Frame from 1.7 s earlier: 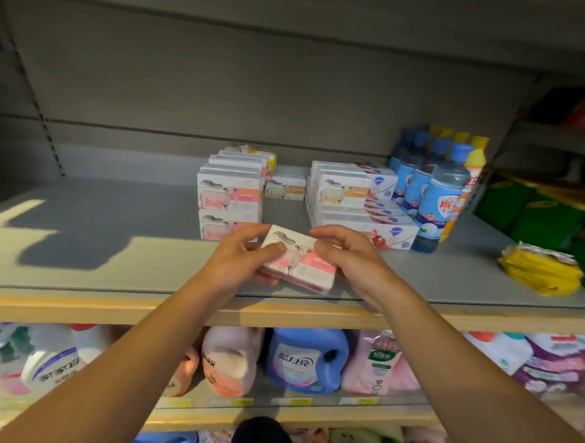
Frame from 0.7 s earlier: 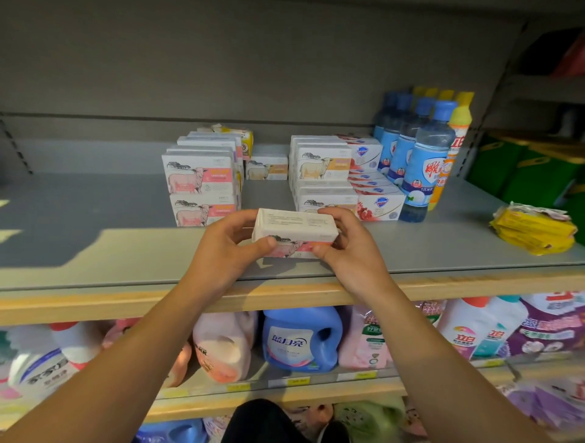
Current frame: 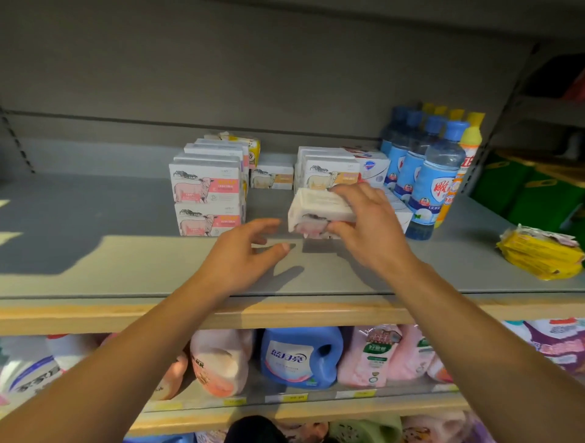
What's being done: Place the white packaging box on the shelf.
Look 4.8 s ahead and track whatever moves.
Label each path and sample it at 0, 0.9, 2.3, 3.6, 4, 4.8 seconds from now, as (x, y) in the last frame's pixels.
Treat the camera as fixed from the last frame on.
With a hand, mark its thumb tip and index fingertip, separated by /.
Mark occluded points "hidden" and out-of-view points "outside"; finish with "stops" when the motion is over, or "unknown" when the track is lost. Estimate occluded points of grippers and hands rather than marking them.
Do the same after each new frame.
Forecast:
white and pink soap box: (320, 214) (328, 181) (337, 184) stops
white and orange soap box: (272, 177) (272, 177) (277, 172) (248, 235) (299, 252) (313, 256)
left hand: (289, 245)/(285, 221) (280, 265)/(269, 258) (154, 216)/(159, 228) (211, 251)/(209, 222) (286, 246)/(282, 239) (295, 250)/(288, 241)
right hand: (327, 224)/(330, 188) (324, 186)/(327, 156) (261, 187)/(265, 168) (262, 230)/(256, 223) (323, 241)/(314, 242) (333, 248)/(331, 239)

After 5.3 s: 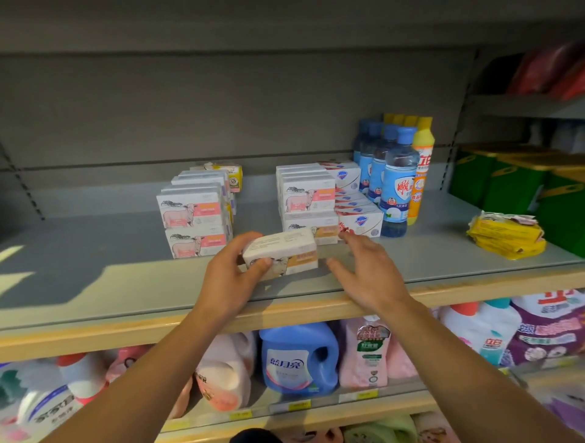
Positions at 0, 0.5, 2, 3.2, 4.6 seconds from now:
white and orange soap box: (282, 255) (315, 200) (303, 201) stops
white and pink soap box: (190, 209) (190, 209) (190, 209) (185, 233) (252, 268)
left hand: (267, 259)/(263, 237) (302, 198)/(297, 180) (244, 251)/(243, 237) (158, 268)/(151, 250) (240, 276)/(239, 244)
right hand: (329, 257)/(338, 231) (339, 272)/(347, 258) (332, 269)/(337, 254) (199, 231)/(195, 203) (269, 277)/(272, 245)

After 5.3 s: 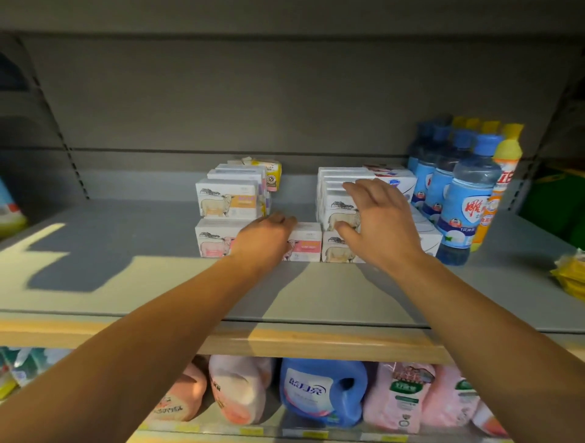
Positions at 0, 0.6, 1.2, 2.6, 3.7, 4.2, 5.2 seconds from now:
white and pink soap box: (294, 242) (295, 222) (290, 219) (296, 193) (267, 196) stops
white and pink soap box: (222, 239) (222, 239) (222, 239) (222, 239) (223, 244) (223, 237) (278, 246)
left hand: (286, 240)/(290, 222) (287, 219)/(290, 205) (300, 226)/(298, 206) (302, 199)/(301, 192) (206, 236)/(210, 230) (207, 238)/(205, 213) (216, 245)/(221, 243)
right hand: (337, 220)/(349, 180) (337, 225)/(347, 191) (337, 220)/(347, 189) (338, 207)/(345, 188) (237, 261)/(241, 220) (241, 240)/(247, 208) (284, 247)/(284, 221)

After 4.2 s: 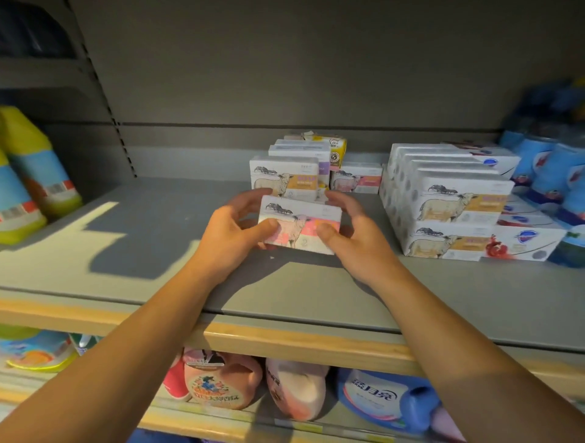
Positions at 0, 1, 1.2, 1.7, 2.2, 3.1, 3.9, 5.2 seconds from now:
white and pink soap box: (299, 225) (355, 236) (353, 234) (351, 207) (352, 184) (366, 182) stops
white and orange soap box: (284, 178) (284, 178) (284, 178) (284, 178) (284, 178) (289, 179) (375, 245) (390, 252)
left hand: (277, 224)/(273, 195) (283, 232)/(286, 229) (289, 248)/(279, 256) (295, 253)/(282, 257) (298, 254)/(293, 238) (285, 239)/(280, 247) (361, 238)/(357, 242) (365, 239)/(361, 211)
right hand: (315, 228)/(323, 191) (361, 237)/(359, 207) (361, 242)/(363, 206) (345, 222)/(351, 189) (342, 197)/(350, 168) (303, 189)/(308, 158) (402, 278)/(414, 222) (419, 264)/(428, 229)

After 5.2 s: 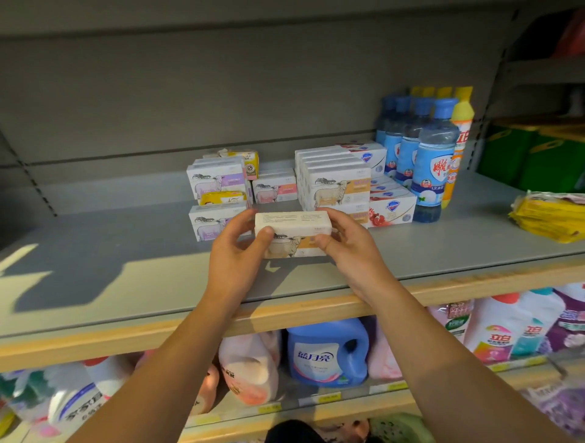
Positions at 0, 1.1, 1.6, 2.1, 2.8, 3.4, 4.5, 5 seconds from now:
white and orange soap box: (292, 235) (281, 182) (283, 193) (285, 193) (273, 189) stops
left hand: (268, 227)/(262, 207) (272, 187)/(269, 169) (271, 188)/(277, 179) (275, 190)/(277, 182) (187, 223)/(186, 211) (197, 232)/(189, 210) (198, 226)/(198, 214) (209, 231)/(200, 204)
right hand: (314, 239)/(314, 211) (318, 183)/(322, 159) (319, 184)/(323, 160) (318, 183)/(322, 159) (246, 215)/(249, 188) (241, 226)/(234, 214) (232, 223)/(232, 200) (239, 231)/(234, 203)

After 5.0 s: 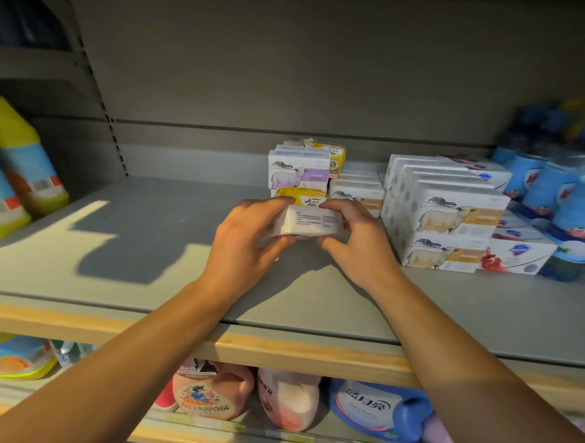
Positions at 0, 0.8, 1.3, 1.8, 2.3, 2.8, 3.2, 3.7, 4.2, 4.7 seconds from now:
white and purple soap box: (306, 221) (345, 234) (349, 225) (353, 206) (363, 210) stops
yellow soap packet: (301, 196) (301, 196) (301, 196) (301, 196) (297, 207) (295, 237) (289, 244) (300, 243) (569, 302) outside
left hand: (291, 234)/(287, 201) (280, 236)/(282, 229) (293, 254)/(285, 251) (294, 254)/(285, 249) (287, 248)/(285, 241) (283, 229)/(281, 206) (274, 222)/(278, 229) (282, 234)/(286, 219) (473, 276)/(477, 262) outside/(566, 314)
right hand: (319, 239)/(320, 205) (356, 234)/(353, 203) (346, 247)/(353, 205) (336, 221)/(354, 190) (311, 220)/(316, 187) (309, 223)/(309, 209) (298, 256)/(308, 213) (306, 242)/(309, 216) (568, 296)/outside outside

